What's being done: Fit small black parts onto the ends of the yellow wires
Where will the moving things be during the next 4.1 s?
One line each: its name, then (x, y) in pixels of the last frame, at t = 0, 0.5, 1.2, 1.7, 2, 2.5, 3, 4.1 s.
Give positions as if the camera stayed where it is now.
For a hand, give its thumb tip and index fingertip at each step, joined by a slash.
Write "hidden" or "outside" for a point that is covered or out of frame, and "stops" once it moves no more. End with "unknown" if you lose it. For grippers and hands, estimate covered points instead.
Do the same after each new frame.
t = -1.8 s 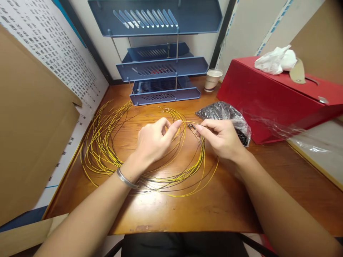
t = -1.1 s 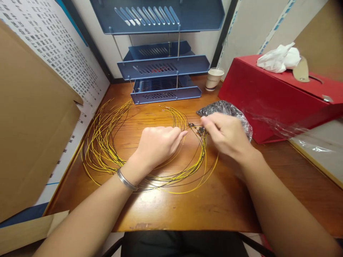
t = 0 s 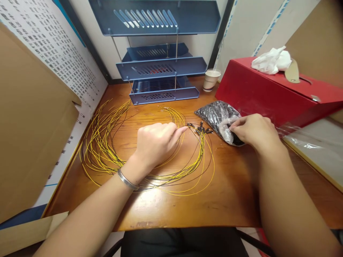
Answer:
yellow and black wire pair: hidden hidden (165, 119) (172, 124) (168, 124) (183, 132) (193, 142) (192, 128)
left hand: (186, 130)/(170, 136) (183, 129)/(172, 136) (166, 111)/(168, 133) (176, 113)/(176, 131) (169, 115)/(169, 130) (184, 129)/(188, 145) (195, 142)/(191, 157) (196, 142)/(191, 159)
right hand: (236, 131)/(231, 128) (198, 127)/(193, 117) (186, 134)/(180, 132) (185, 135)/(188, 143) (182, 138)/(186, 144) (188, 132)/(194, 145) (190, 125)/(191, 117) (191, 125)/(184, 128)

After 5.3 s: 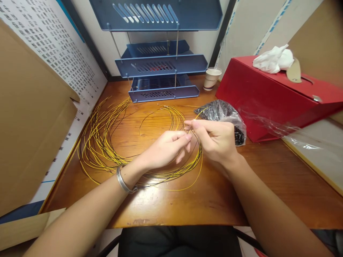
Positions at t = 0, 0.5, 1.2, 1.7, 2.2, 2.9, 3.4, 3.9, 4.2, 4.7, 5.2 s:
yellow and black wire pair: (191, 128) (193, 126) (196, 124) (206, 117) (200, 123) (205, 125) stops
left hand: (195, 134)/(189, 153) (193, 134)/(191, 152) (193, 135)/(190, 152) (194, 134)/(194, 149) (192, 132)/(189, 133) (188, 128)/(186, 137) (185, 125)/(182, 140) (181, 119)/(181, 141) (186, 128)/(184, 131) (184, 125)/(181, 132) (180, 120)/(178, 137)
right hand: (194, 123)/(184, 128) (191, 123)/(182, 127) (196, 117)/(191, 111) (208, 108)/(205, 123) (197, 117)/(200, 129) (188, 129)/(191, 132) stops

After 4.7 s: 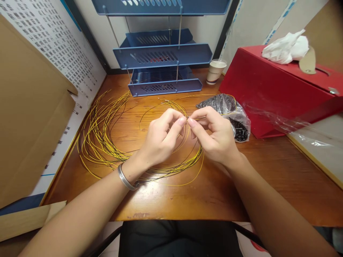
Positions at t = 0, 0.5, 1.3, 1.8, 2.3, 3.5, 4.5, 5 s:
left hand: (186, 119)/(183, 126) (182, 114)/(179, 131) (186, 123)/(184, 126) (184, 124)/(186, 116) (184, 124)/(186, 120) (184, 125)/(187, 120) (182, 124)/(185, 124) unknown
right hand: (189, 123)/(191, 125) (190, 122)/(192, 125) (189, 123)/(192, 126) (192, 121)/(194, 124) (191, 121)/(194, 123) (191, 121)/(194, 125) (191, 123)/(194, 126) (197, 116)/(199, 121)

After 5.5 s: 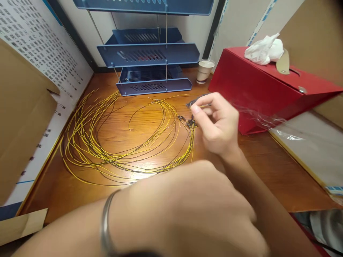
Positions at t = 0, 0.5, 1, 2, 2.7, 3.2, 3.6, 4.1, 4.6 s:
yellow and black wire pair: (208, 107) (236, 105) (236, 106) (224, 101) (202, 114) (199, 116) stops
small black sleeve: hidden hidden hidden (188, 118) (168, 120) (167, 120) (168, 121) (167, 122) (164, 120)
right hand: (194, 107)/(196, 113) (246, 84)/(248, 89) (244, 90)/(249, 92) (215, 100)/(217, 105) (183, 116)/(184, 119) (187, 117)/(186, 119) (186, 117)/(187, 121) (181, 119)/(182, 122) (179, 121)/(181, 124)

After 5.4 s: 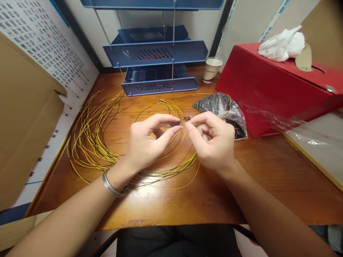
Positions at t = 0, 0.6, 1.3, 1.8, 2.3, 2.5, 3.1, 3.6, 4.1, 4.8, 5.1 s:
yellow and black wire pair: (212, 119) (213, 119) (213, 117) (214, 117) (215, 117) (214, 117) (212, 117) (212, 116) (211, 114) (206, 111) (204, 113)
right hand: (188, 126)/(190, 129) (186, 126)/(188, 130) (183, 128)/(184, 123) (187, 124)/(190, 127) (183, 124)/(186, 126) (185, 123)/(190, 123) (183, 125)/(187, 128) (188, 120)/(191, 125) (185, 123)/(191, 121) (188, 114)/(192, 120) (180, 120)/(186, 127)

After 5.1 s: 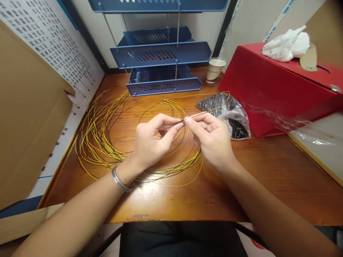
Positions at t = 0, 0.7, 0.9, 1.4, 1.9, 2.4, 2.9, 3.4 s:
yellow and black wire pair: (208, 111) (206, 113) (206, 115) (206, 111) (203, 115) (205, 111) (200, 114) (196, 116)
right hand: (184, 118)/(190, 125) (187, 117)/(194, 123) (185, 120)/(190, 124) (195, 111)/(200, 119) (185, 118)/(191, 125) (200, 108)/(204, 116) (193, 113)/(196, 122) (189, 115)/(189, 121)

